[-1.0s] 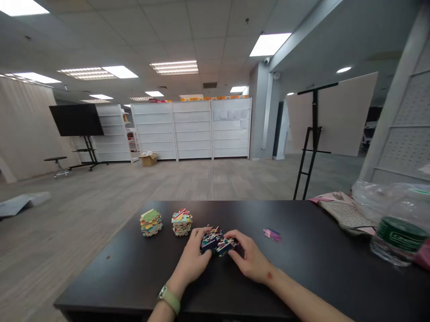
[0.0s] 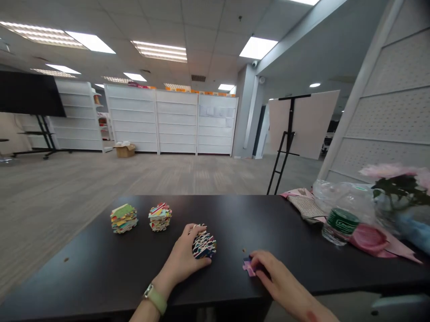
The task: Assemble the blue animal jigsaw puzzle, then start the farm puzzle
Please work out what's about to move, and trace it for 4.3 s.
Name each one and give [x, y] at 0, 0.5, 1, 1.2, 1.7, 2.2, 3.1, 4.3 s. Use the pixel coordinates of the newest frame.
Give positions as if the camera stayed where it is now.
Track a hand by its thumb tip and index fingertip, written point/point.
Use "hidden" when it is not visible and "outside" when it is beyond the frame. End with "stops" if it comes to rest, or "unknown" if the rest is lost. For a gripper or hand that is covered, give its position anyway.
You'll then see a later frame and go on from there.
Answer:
bunch of blue puzzle pieces: [204, 244] [202, 242] [200, 234] [201, 233] [203, 238] [201, 238] [206, 235] [210, 235]
left hand: [206, 262]/[207, 231] [207, 281]/[199, 219] [199, 253]/[199, 217] [202, 247]/[202, 218] [204, 257]/[198, 217] [204, 266]/[203, 223] [207, 255]/[205, 214] [213, 250]/[212, 222]
right hand: [257, 272]/[250, 271] [199, 263]/[198, 216] [218, 237]/[205, 211] [214, 246]/[200, 218] [207, 263]/[199, 222] [202, 256]/[197, 220] [209, 249]/[203, 215] [223, 204]/[220, 203]

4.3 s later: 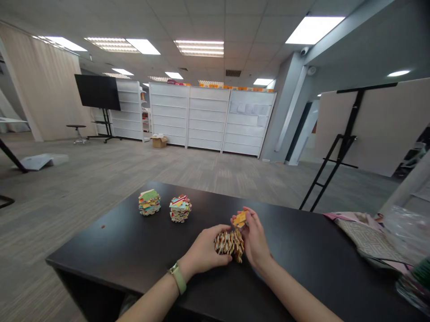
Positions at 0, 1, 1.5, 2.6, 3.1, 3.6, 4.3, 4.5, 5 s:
bunch of blue puzzle pieces: [229, 243] [221, 245] [225, 243] [232, 242] [232, 243] [219, 243] [219, 241] [219, 241] [225, 241]
left hand: [230, 262]/[232, 229] [221, 261]/[222, 233] [234, 269]/[231, 226] [238, 252]/[239, 236] [229, 269]/[233, 227] [222, 264]/[220, 233] [221, 230]/[217, 225] [220, 227]/[215, 223] [231, 251]/[231, 226]
right hand: [248, 212]/[245, 210] [225, 234]/[223, 233] [233, 217]/[231, 222] [239, 214]/[238, 216] [237, 226]/[226, 218] [219, 253]/[215, 235] [226, 228]/[218, 221] [230, 227]/[223, 214] [230, 230]/[224, 209]

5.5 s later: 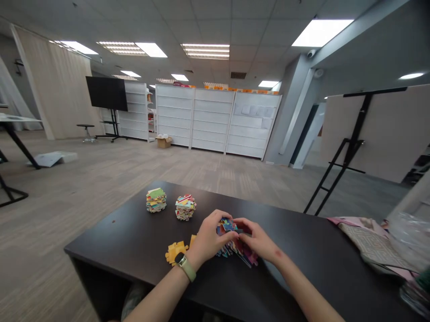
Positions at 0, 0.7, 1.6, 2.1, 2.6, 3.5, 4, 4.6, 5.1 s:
bunch of blue puzzle pieces: [233, 241] [236, 241] [211, 235] [210, 235] [211, 234] [222, 234] [231, 237] [219, 235] [233, 236]
left hand: [240, 232]/[234, 220] [230, 250]/[229, 232] [182, 253]/[190, 226] [186, 243]/[191, 223] [176, 265]/[178, 252] [212, 230]/[210, 218] [236, 225]/[235, 222] [202, 248]/[206, 227] [231, 250]/[232, 224]
right hand: [242, 234]/[232, 222] [251, 260]/[246, 244] [232, 246]/[226, 225] [233, 248]/[227, 226] [234, 249]/[227, 226] [244, 257]/[235, 227] [251, 260]/[248, 242] [264, 236]/[263, 225] [232, 248]/[231, 229]

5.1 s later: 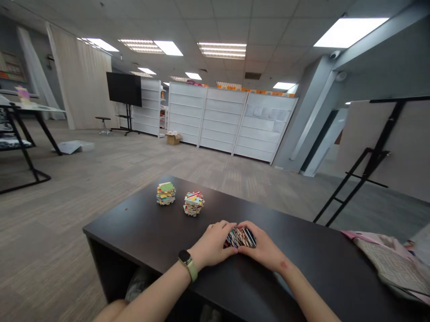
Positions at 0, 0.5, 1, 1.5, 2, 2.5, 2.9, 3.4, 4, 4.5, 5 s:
bunch of blue puzzle pieces: [240, 237] [231, 238] [226, 239] [243, 245] [257, 248] [253, 238] [283, 247] [292, 253] [302, 258] [309, 259] [308, 256]
blue puzzle piece with yellow streak: hidden hidden hidden hidden hidden hidden hidden hidden hidden [229, 241] [234, 256]
left hand: [237, 251]/[239, 225] [219, 233]/[220, 226] [216, 260]/[219, 228] [234, 254]/[243, 233] [214, 261]/[215, 228] [218, 262]/[221, 229] [266, 286]/[263, 244] [252, 278]/[255, 251] [248, 294]/[264, 278] [224, 258]/[234, 249] [225, 269]/[237, 254]
right hand: [239, 248]/[238, 230] [249, 234]/[253, 224] [231, 256]/[230, 226] [245, 241]/[246, 224] [217, 257]/[218, 229] [266, 254]/[265, 227] [304, 260]/[302, 243] [295, 273]/[290, 250] [310, 305]/[305, 281] [248, 249]/[242, 233] [255, 250]/[246, 230]

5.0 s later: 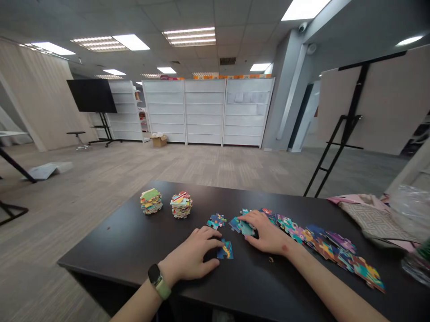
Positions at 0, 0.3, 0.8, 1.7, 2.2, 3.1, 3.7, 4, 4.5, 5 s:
dark blue and orange puzzle piece: hidden hidden hidden [210, 246] [206, 249] [206, 250] [210, 250] [211, 257] [238, 266] [238, 264]
blue puzzle piece with yellow streak: [226, 250] [231, 254] [229, 256] [226, 255] [225, 252] [223, 249] [226, 246] [226, 232] [229, 235] [229, 235]
left hand: [218, 266]/[229, 248] [224, 265]/[231, 258] [225, 266]/[229, 250] [211, 258]/[218, 237] [206, 260]/[214, 243] [207, 261]/[216, 241] [208, 258]/[214, 238] [209, 264]/[216, 251] [240, 279]/[242, 264] [241, 274]/[241, 263]
right hand: [248, 238]/[238, 220] [249, 228]/[242, 212] [226, 228]/[220, 218] [223, 268]/[220, 242] [229, 261]/[219, 248] [225, 255]/[219, 251] [224, 255]/[219, 248] [228, 234]/[225, 230] [271, 220]/[267, 214] [295, 218]/[281, 205]

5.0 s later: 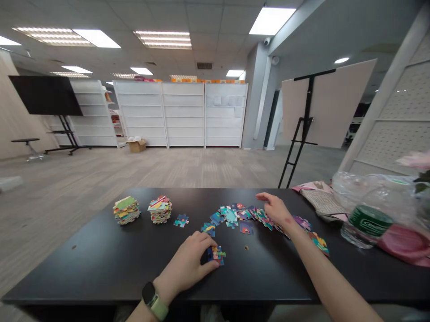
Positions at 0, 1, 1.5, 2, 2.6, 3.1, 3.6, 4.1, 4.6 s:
bunch of blue puzzle pieces: [261, 217] [257, 216] [275, 220] [276, 222] [268, 223] [265, 220] [266, 219] [261, 217] [262, 218]
left hand: [219, 264]/[218, 253] [214, 264]/[221, 254] [216, 263]/[221, 256] [216, 264]/[220, 256] [216, 264]/[221, 256] [215, 263]/[221, 257] [215, 263]/[221, 257] [213, 263]/[219, 257] [211, 253]/[216, 245]
right hand: [265, 206]/[254, 197] [256, 214]/[251, 209] [240, 218]/[237, 210] [235, 226]/[240, 208] [277, 262]/[278, 251] [278, 245]/[274, 223] [241, 249]/[242, 228] [221, 245]/[218, 228] [269, 245]/[266, 236]

